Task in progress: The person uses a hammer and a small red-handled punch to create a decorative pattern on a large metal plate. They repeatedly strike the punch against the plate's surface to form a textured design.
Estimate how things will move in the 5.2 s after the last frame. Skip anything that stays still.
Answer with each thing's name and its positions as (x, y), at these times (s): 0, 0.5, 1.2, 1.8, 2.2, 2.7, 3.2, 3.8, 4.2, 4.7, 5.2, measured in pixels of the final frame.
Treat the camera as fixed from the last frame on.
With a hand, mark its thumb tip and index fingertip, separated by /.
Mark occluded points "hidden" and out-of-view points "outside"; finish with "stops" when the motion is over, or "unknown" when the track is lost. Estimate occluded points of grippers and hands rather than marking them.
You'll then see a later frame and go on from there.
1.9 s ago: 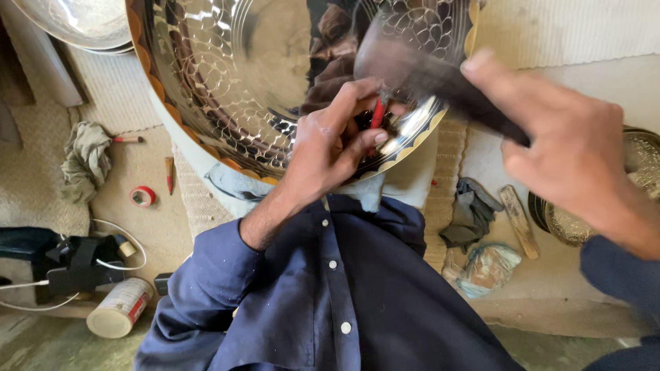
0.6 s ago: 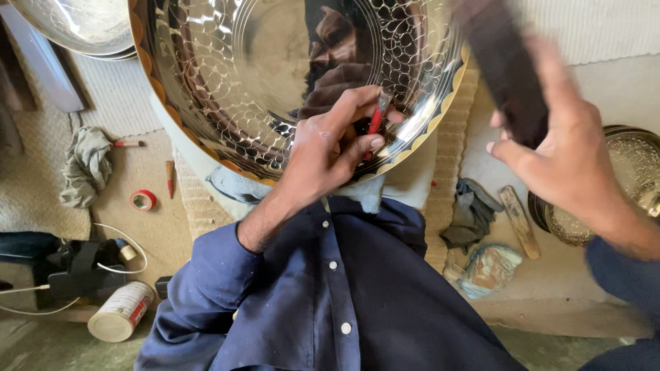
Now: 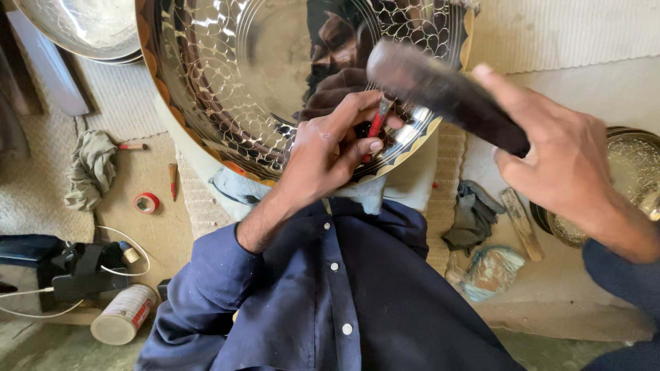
dark wooden mallet: (459, 99) (534, 91) (552, 82) (467, 55) (488, 30) (447, 53) (437, 67) (519, 39) (495, 39) (505, 63) (449, 89)
small red-handled punch: (377, 122) (337, 91) (368, 96) (368, 99) (370, 94) (373, 98) (368, 103) (374, 97) (376, 105) (378, 104) (373, 109)
left hand: (377, 142)/(380, 93) (353, 110)/(336, 61) (379, 115)/(364, 71) (375, 120)/(364, 75) (378, 113)/(368, 71) (377, 114)/(369, 71) (375, 118)/(366, 82) (380, 116)/(372, 77) (379, 125)/(377, 76) (379, 125)/(377, 79) (375, 129)/(369, 91)
right hand: (496, 146)/(501, 61) (457, 135)/(518, 94) (480, 140)/(523, 113) (516, 106)/(512, 42) (506, 96)/(493, 5) (508, 89)/(476, 21) (506, 96)/(471, 38) (503, 89)/(507, 10) (552, 87)/(563, 37) (505, 107)/(519, 29) (524, 117)/(480, 57)

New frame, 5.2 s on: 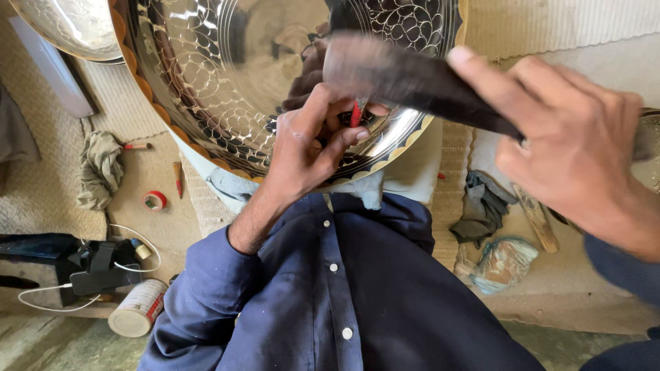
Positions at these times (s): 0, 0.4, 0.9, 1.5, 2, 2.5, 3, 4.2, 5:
dark wooden mallet: (433, 88) (436, 94) (453, 87) (603, 92) (484, 69) (515, 62) (507, 60) (451, 109) (524, 132)
small red-handled punch: (357, 112) (356, 117) (360, 117) (359, 115) (358, 113) (362, 113) (361, 114) (358, 124) (365, 125)
left hand: (362, 132)/(351, 94) (363, 131)/(354, 96) (360, 134)/(356, 92) (362, 136)/(356, 90) (360, 133)/(356, 86) (364, 133)/(363, 86) (363, 134)/(362, 85) (358, 141)/(362, 97) (362, 142)/(381, 97)
right hand: (516, 113)/(460, 53) (526, 122)/(470, 62) (513, 132)/(504, 67) (516, 133)/(575, 77) (484, 123)/(509, 37) (481, 111)/(493, 62) (485, 117)/(508, 22) (508, 141)/(494, 84) (443, 178)/(501, 154)

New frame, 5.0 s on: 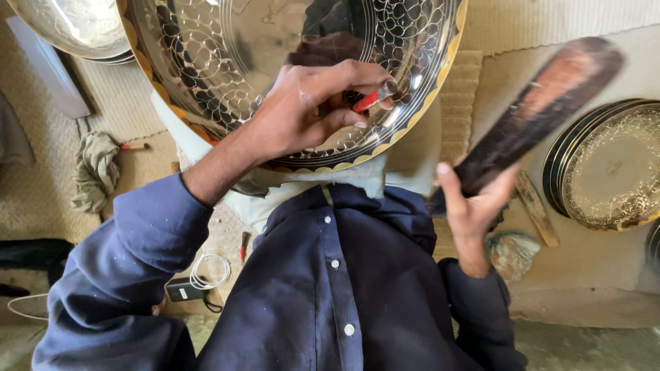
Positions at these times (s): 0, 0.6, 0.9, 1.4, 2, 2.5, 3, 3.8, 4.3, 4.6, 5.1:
dark wooden mallet: (526, 118) (528, 75) (519, 72) (483, 89) (549, 75) (440, 72) (431, 68) (453, 72) (482, 75) (454, 69) (519, 100)
small red-handled punch: (368, 100) (374, 95) (373, 95) (376, 96) (371, 87) (372, 91) (376, 89) (376, 89) (377, 85) (374, 82) (390, 84)
left hand: (364, 119)/(384, 69) (375, 118)/(384, 66) (371, 120)/(384, 66) (372, 115)/(384, 71) (369, 109)/(375, 62) (369, 113)/(379, 67) (366, 113)/(375, 70) (379, 112)/(386, 66) (378, 111)/(377, 65) (369, 102)/(381, 53) (389, 110)/(395, 55)
right hand: (445, 167)/(502, 142) (479, 139)/(501, 87) (479, 123)/(506, 81) (482, 119)/(495, 71) (509, 118)/(595, 71) (499, 118)/(501, 84) (503, 123)/(479, 62) (491, 120)/(524, 57) (486, 127)/(531, 60) (483, 114)/(506, 65) (438, 156)/(478, 131)

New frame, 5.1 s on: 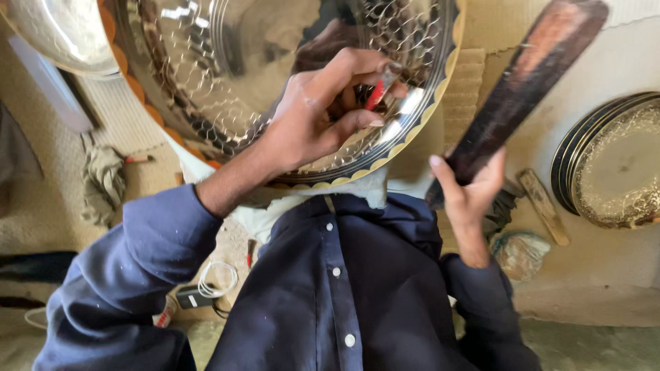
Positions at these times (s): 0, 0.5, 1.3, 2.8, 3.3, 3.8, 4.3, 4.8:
dark wooden mallet: (516, 98) (638, 170) (569, 75) (489, 71) (486, 44) (543, 54) (585, 54) (516, 48)
small red-handled punch: (377, 93) (379, 99) (378, 92) (378, 96) (364, 89) stops
left hand: (379, 118)/(380, 63) (382, 122)/(393, 73) (380, 116)/(385, 63) (378, 117)/(379, 71) (368, 108)/(357, 62) stops
right hand: (435, 158)/(475, 132) (554, 158)/(615, 126) (522, 122)/(558, 65) (523, 126)/(524, 48) (537, 86)/(558, 37) (501, 82)/(515, 64) (499, 93)/(507, 59) (477, 85)/outside

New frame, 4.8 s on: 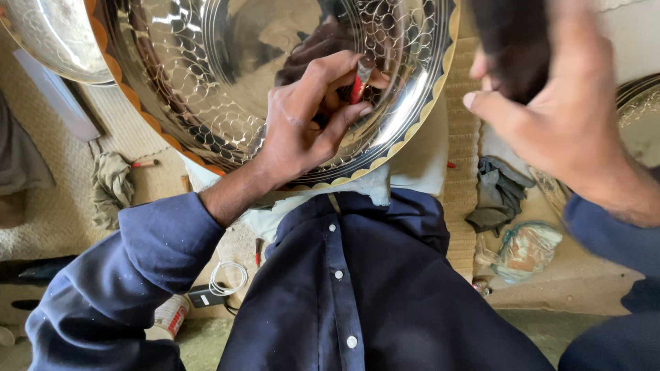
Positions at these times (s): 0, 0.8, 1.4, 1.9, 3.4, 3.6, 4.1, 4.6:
dark wooden mallet: (514, 43) (563, 46) (469, 66) (505, 94) (536, 90) (531, 87) (554, 83) (551, 78)
small red-handled punch: (359, 87) (361, 88) (355, 95) (358, 97) (368, 88) (366, 89) (372, 93) (371, 95)
left hand: (363, 107)/(350, 64) (362, 114)/(358, 62) (366, 109)/(359, 61) (362, 117)/(355, 75) (364, 109)/(372, 61) (364, 112)/(370, 64) (370, 115)/(377, 65) (365, 116)/(374, 70)
right hand: (475, 82)/outside (489, 99)/(515, 52) (493, 110)/(510, 47) (433, 148)/(482, 118) (497, 124)/(532, 59) (497, 116)/(512, 78) (493, 117)/(516, 85) (484, 103)/(527, 41)

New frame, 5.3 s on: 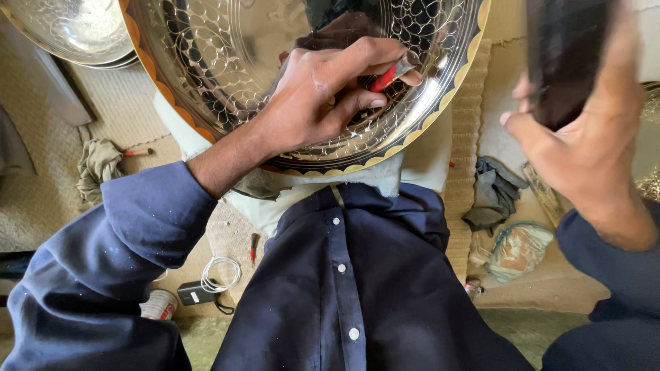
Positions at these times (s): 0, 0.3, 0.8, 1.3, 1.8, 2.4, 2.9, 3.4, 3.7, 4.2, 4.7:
dark wooden mallet: (565, 60) (473, 66) (503, 85) (530, 99) (609, 167) (571, 71) (551, 59) (535, 77) (485, 57) (525, 71) (528, 72)
small red-handled punch: (386, 78) (384, 80) (356, 30) (387, 72) (399, 79) (402, 80) (405, 79) (409, 78) (405, 83) (404, 79) (406, 75)
left hand: (381, 101)/(393, 52) (384, 102)/(395, 52) (371, 73)/(376, 22) (381, 100)/(397, 42) (391, 106)/(413, 49) (389, 104)/(413, 55) (395, 104)/(415, 56) (391, 97)/(420, 53) (393, 99)/(419, 54) (398, 97)/(422, 51) (398, 98)/(419, 48)
right hand: (518, 108)/(558, 29) (541, 110)/(528, 42) (495, 120)/(555, 80) (448, 153)/(511, 125) (536, 158)/outside (513, 116)/(526, 70) (507, 105)/(607, 29) (516, 108)/(583, 32) (514, 115)/(536, 49) (513, 121)/(587, 71) (506, 121)/(578, 68)

